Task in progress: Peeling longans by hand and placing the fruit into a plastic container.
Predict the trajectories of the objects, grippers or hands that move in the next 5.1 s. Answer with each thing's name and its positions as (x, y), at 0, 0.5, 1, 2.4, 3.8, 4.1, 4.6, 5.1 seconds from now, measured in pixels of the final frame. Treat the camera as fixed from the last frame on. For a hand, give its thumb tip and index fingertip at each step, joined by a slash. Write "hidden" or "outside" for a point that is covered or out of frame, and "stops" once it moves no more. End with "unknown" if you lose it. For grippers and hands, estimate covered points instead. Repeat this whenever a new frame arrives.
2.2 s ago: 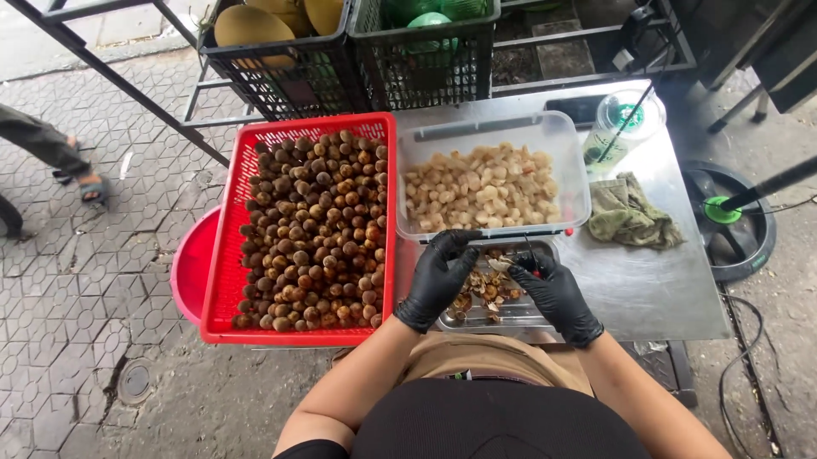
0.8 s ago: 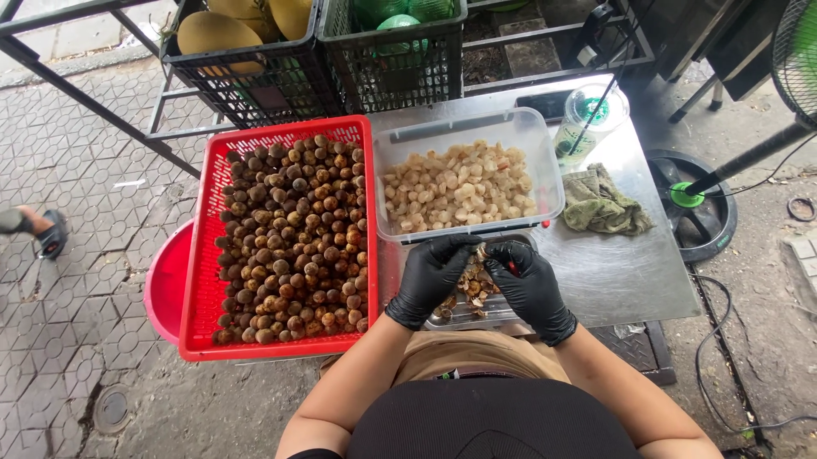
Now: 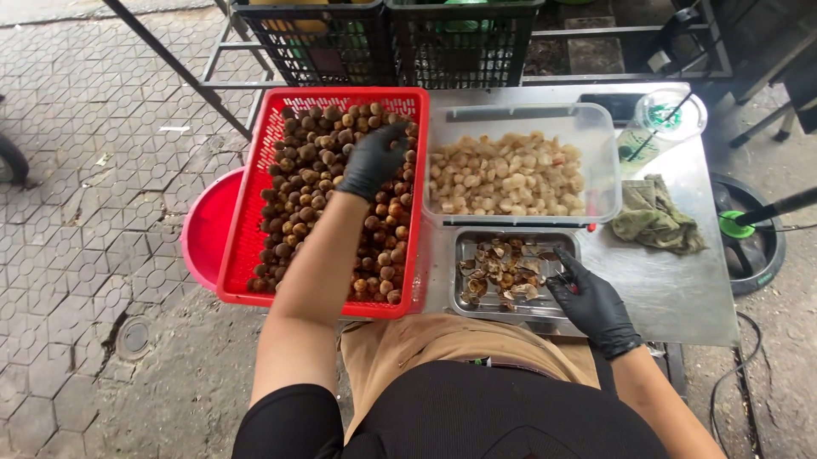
small red-handled knife: (562, 270) (559, 271) (547, 263) (522, 246) (539, 280) (530, 271) (542, 243) (555, 239)
longan: hidden hidden hidden (501, 224) (505, 243) (503, 240) (507, 234) (507, 231)
left hand: (405, 142)/(406, 122) (335, 176)/(329, 161) (378, 246)/(389, 222) (497, 240)/(499, 210) (510, 264)/(508, 231) (508, 260)/(507, 230) (514, 254)/(504, 223) (502, 242)/(503, 215)
right hand: (551, 285)/(561, 249) (547, 282)/(552, 254) (534, 272)/(540, 243) (520, 264)/(523, 219) (537, 287)/(522, 246) (526, 281)/(518, 247) (528, 247)/(530, 225) (524, 243)/(526, 234)

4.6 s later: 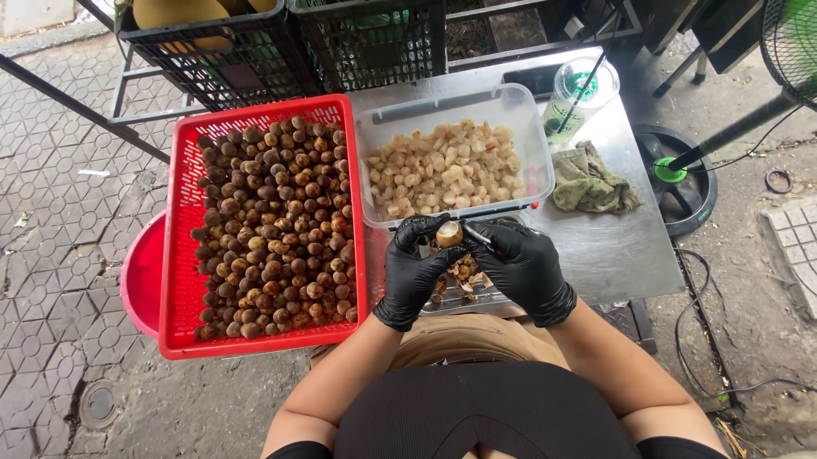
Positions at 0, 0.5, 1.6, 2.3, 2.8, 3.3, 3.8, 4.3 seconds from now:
small red-handled knife: (483, 238) (497, 230) (516, 257) (517, 264) (511, 249) (506, 228) (474, 243) (461, 231)
longan: (449, 235) (451, 231) (452, 250) (456, 237) (456, 232) (438, 218) stops
left hand: (461, 253)/(446, 223) (447, 242)/(445, 215) (454, 263)/(462, 243) (464, 245)/(464, 227) (462, 244)/(458, 217) (432, 224)/(434, 203) (444, 230)/(441, 201) (438, 223)/(437, 197)
right hand: (471, 245)/(468, 224) (469, 239)/(470, 230) (505, 248)/(483, 252) (522, 257)/(510, 260) (487, 250)/(483, 239) (486, 234)/(483, 230) (465, 249)/(452, 216) (449, 229)/(446, 205)

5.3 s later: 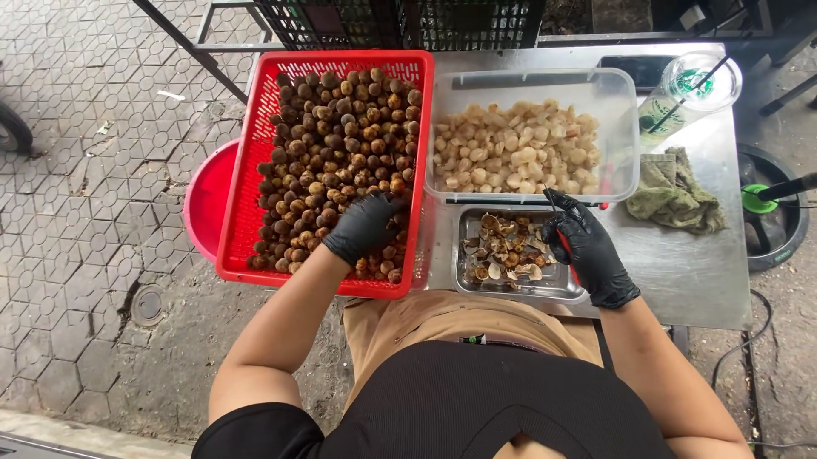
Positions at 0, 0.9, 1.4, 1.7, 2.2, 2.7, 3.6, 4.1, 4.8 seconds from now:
small red-handled knife: (566, 246) (542, 234) (543, 234) (539, 218) (595, 237) (565, 261) (538, 232) (544, 227) (554, 269)
longan: hidden (518, 209) (520, 211) (523, 217) (519, 213) (537, 226) (515, 202) (522, 202) (531, 201)
left hand: (397, 219)/(403, 200) (510, 222)/(517, 187) (515, 223)/(520, 190) (519, 229)/(522, 197) (508, 215)/(527, 194) (540, 244)/(551, 209) (503, 207)/(515, 187) (514, 215)/(517, 187) (522, 202)/(544, 197)
right hand: (558, 220)/(549, 194) (541, 250)/(548, 207) (538, 249)/(545, 206) (540, 238)/(544, 213) (591, 243)/(588, 215) (562, 280)/(546, 238) (533, 249)/(533, 211) (538, 237)/(538, 199) (561, 231)/(556, 241)

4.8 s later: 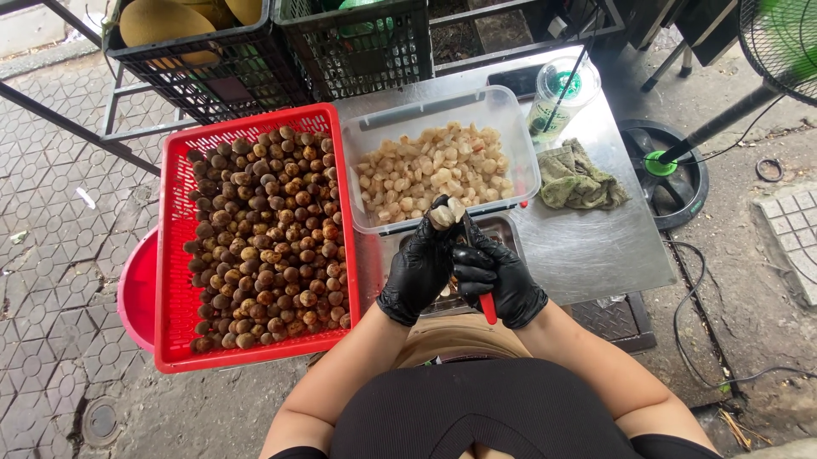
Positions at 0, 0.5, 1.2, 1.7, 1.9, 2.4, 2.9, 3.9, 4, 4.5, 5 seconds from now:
small red-handled knife: (479, 270) (479, 192) (471, 173) (463, 190) (461, 183) (479, 171) (473, 194) (493, 232) (496, 232) (494, 233) (499, 220)
longan: (444, 214) (419, 178) (423, 179) (437, 177) (428, 185) hidden hidden hidden hidden hidden hidden
longan: hidden hidden hidden hidden hidden (423, 167) (435, 189) (459, 228) (460, 228) (462, 235) (462, 240)
left hand: (435, 217)/(455, 208) (410, 182)/(413, 168) (415, 178)/(422, 163) (425, 182)/(428, 165) (417, 180)/(425, 170) (410, 173)/(412, 165) (431, 194)/(429, 177) (456, 239)/(454, 213) (455, 240)/(450, 210) (460, 248)/(458, 222) (458, 242)/(462, 226)
right hand: (477, 235)/(474, 244) (449, 193)/(457, 158) (444, 172)/(443, 149) (438, 184)/(437, 176) (441, 177)/(436, 177) (451, 165)/(467, 130) (448, 196)/(447, 188) (476, 241)/(473, 226) (479, 236)/(474, 222) (477, 239)/(479, 232) (478, 238)/(471, 225)

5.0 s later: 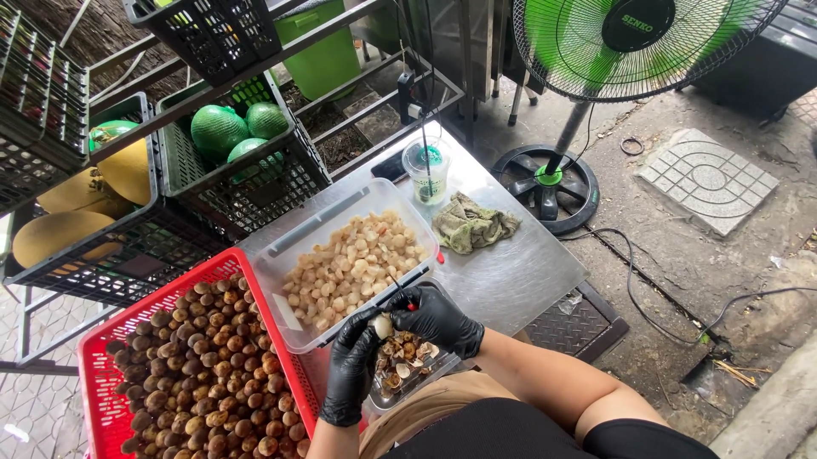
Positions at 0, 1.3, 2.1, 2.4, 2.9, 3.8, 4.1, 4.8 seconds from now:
small red-handled knife: (403, 296) (391, 325) (427, 280) (428, 309) (387, 311) (365, 277) (371, 234) (430, 275)
metal tray of peels: (405, 352) (405, 352) (405, 352) (405, 352) (405, 352) (405, 352) (405, 352) (408, 333)
longan: (380, 326) (373, 313) (344, 301) (352, 303) (357, 302) (348, 266) hidden hidden
left hand: (379, 330)/(380, 312) (369, 321)/(368, 301) (343, 311)/(340, 282) (355, 316)/(340, 280) (366, 315)/(340, 281) (343, 277)/(337, 258) (328, 251)/(310, 231) (385, 375)/(354, 330)
right hand: (391, 320)/(382, 310) (381, 329)/(375, 306) (416, 297)/(421, 292) (411, 320)/(403, 288) (388, 325)/(367, 293) (360, 274)/(352, 260) (372, 239)/(365, 220) (414, 257)/(395, 253)

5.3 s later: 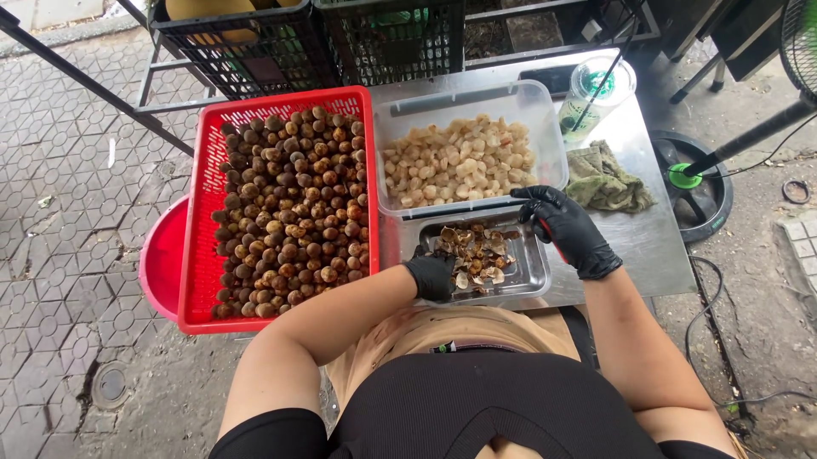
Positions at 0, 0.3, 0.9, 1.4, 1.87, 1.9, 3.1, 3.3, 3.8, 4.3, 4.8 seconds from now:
small red-handled knife: (544, 226) (539, 282) (545, 278) (544, 274) (504, 255) (498, 252) (483, 246) (507, 238) (503, 289) (480, 262) (469, 252)
longan: hidden hidden hidden hidden (375, 141) (379, 149) (455, 235) (446, 231) (456, 228) (451, 230) (447, 229)
left hand: (452, 287)/(448, 266) (442, 270)/(430, 267) (308, 160)/(309, 147) (367, 136)/(358, 120) (378, 150)/(375, 134) (381, 158)/(378, 140) (441, 235)/(462, 228) (429, 227)/(449, 217) (453, 244)/(448, 203) (455, 249)/(451, 218) (444, 245)/(442, 217)
right hand: (533, 207)/(516, 195) (532, 293)/(536, 275) (540, 286)/(542, 270) (543, 283)/(538, 266) (504, 262)/(490, 226) (497, 263)/(482, 225) (485, 253)/(479, 227) (511, 243)/(504, 224) (491, 275)/(474, 242) (478, 274)/(465, 235) (470, 272)/(464, 230)

